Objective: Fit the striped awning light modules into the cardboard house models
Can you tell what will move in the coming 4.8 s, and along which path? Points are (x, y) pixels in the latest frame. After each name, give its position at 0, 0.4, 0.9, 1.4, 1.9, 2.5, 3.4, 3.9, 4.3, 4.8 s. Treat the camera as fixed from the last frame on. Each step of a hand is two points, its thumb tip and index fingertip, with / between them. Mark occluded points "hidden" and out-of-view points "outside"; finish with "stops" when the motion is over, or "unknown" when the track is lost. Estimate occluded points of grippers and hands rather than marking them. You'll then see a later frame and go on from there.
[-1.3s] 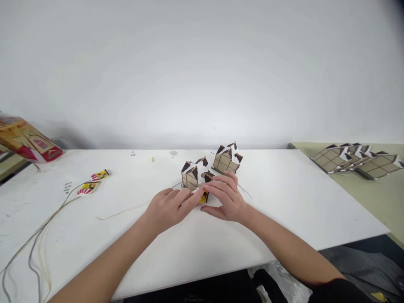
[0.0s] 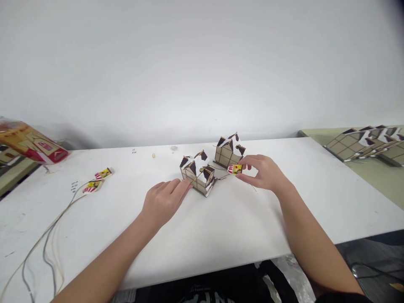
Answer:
yellow striped awning light module with wires: (235, 169) (234, 177) (231, 180) (222, 195) (216, 201) (216, 198) (219, 193) (222, 191) (217, 197) (214, 200)
left hand: (188, 185)/(186, 185) (190, 187)/(189, 186) (186, 183)/(178, 165) (202, 200)/(199, 191) (200, 205)/(201, 199) (197, 198)/(201, 201) (182, 181)/(183, 183) (158, 157)/(157, 160) (169, 115)/(166, 118) (153, 122)/(154, 122)
right hand: (238, 175)/(240, 169) (233, 184)/(237, 181) (233, 190)/(235, 189) (225, 210)/(229, 197) (221, 213)/(221, 198) (221, 210)/(220, 195) (224, 203)/(224, 190) (227, 202)/(227, 188) (223, 208)/(223, 194) (220, 210)/(221, 198)

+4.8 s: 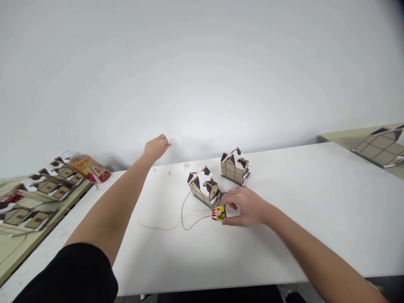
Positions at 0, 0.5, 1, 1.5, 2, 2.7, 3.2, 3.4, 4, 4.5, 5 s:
yellow striped awning light module with wires: (218, 213) (215, 210) (209, 207) (207, 208) (208, 207) (205, 202) stops
left hand: (168, 144)/(169, 144) (162, 151)/(160, 137) (204, 216)/(204, 201) (203, 208)/(205, 200) (204, 211)/(206, 200) (207, 212)/(200, 197) (206, 209)/(199, 197) (208, 210)/(199, 199) (206, 204)/(195, 199) stops
right hand: (223, 223)/(226, 211) (219, 220)/(221, 205) (211, 218)/(215, 201) (220, 208)/(217, 201) (222, 203)/(220, 204) (225, 204)/(223, 207) (223, 210)/(219, 211) (220, 211)/(217, 212) (213, 207)/(215, 211) (214, 205)/(217, 211) (221, 204)/(223, 208)

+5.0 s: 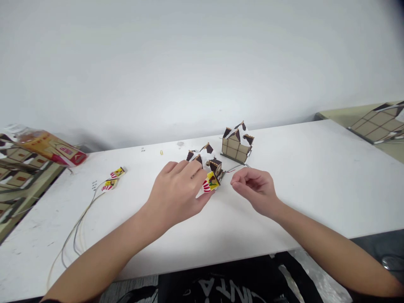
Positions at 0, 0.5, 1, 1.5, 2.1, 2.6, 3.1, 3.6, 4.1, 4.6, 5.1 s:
yellow striped awning light module with wires: (211, 182) (213, 189) (216, 194) (215, 192) (216, 189) (215, 188) (212, 192) (203, 202) (192, 197) (184, 189) (190, 159)
left hand: (209, 185)/(202, 178) (209, 189)/(204, 184) (215, 194)/(207, 191) (215, 193)/(208, 187) (215, 193)/(205, 186) (213, 191)/(205, 183) (211, 200)/(204, 188) (201, 212)/(193, 202) (190, 208)/(180, 200) (182, 196)/(174, 189) (191, 174)/(182, 163)
right hand: (231, 184)/(233, 188) (222, 190)/(220, 192) (222, 192)/(220, 195) (223, 190)/(222, 193) (225, 189)/(227, 194) (229, 185)/(231, 188) (239, 170)/(239, 175) (229, 100)/(229, 105) (225, 98)/(224, 99) (218, 112)/(210, 97) (198, 177)/(195, 157)

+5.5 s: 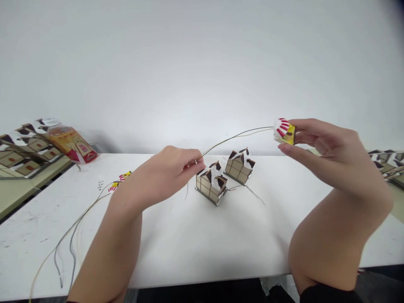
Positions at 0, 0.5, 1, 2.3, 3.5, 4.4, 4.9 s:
yellow striped awning light module with wires: (285, 132) (311, 137) (277, 161) (221, 222) (246, 200) (234, 201) (243, 197)
cardboard house model with snowy roof: (211, 183) (211, 183) (211, 183) (211, 183) (215, 180) (181, 151) (185, 153)
left hand: (204, 165)/(192, 176) (190, 161)/(185, 174) (199, 156)/(182, 171) (218, 163)/(204, 176) (226, 192)/(205, 157) (168, 127)/(181, 121) (175, 128)/(188, 127)

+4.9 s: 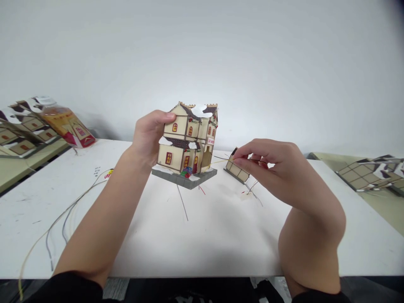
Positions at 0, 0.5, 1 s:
yellow striped awning light module with wires: (247, 196) (231, 199) (229, 190)
left hand: (178, 115)/(192, 117) (179, 117)/(193, 115) (186, 112)/(200, 118)
right hand: (240, 161)/(235, 165) (235, 158)/(231, 164) (225, 160)/(215, 167)

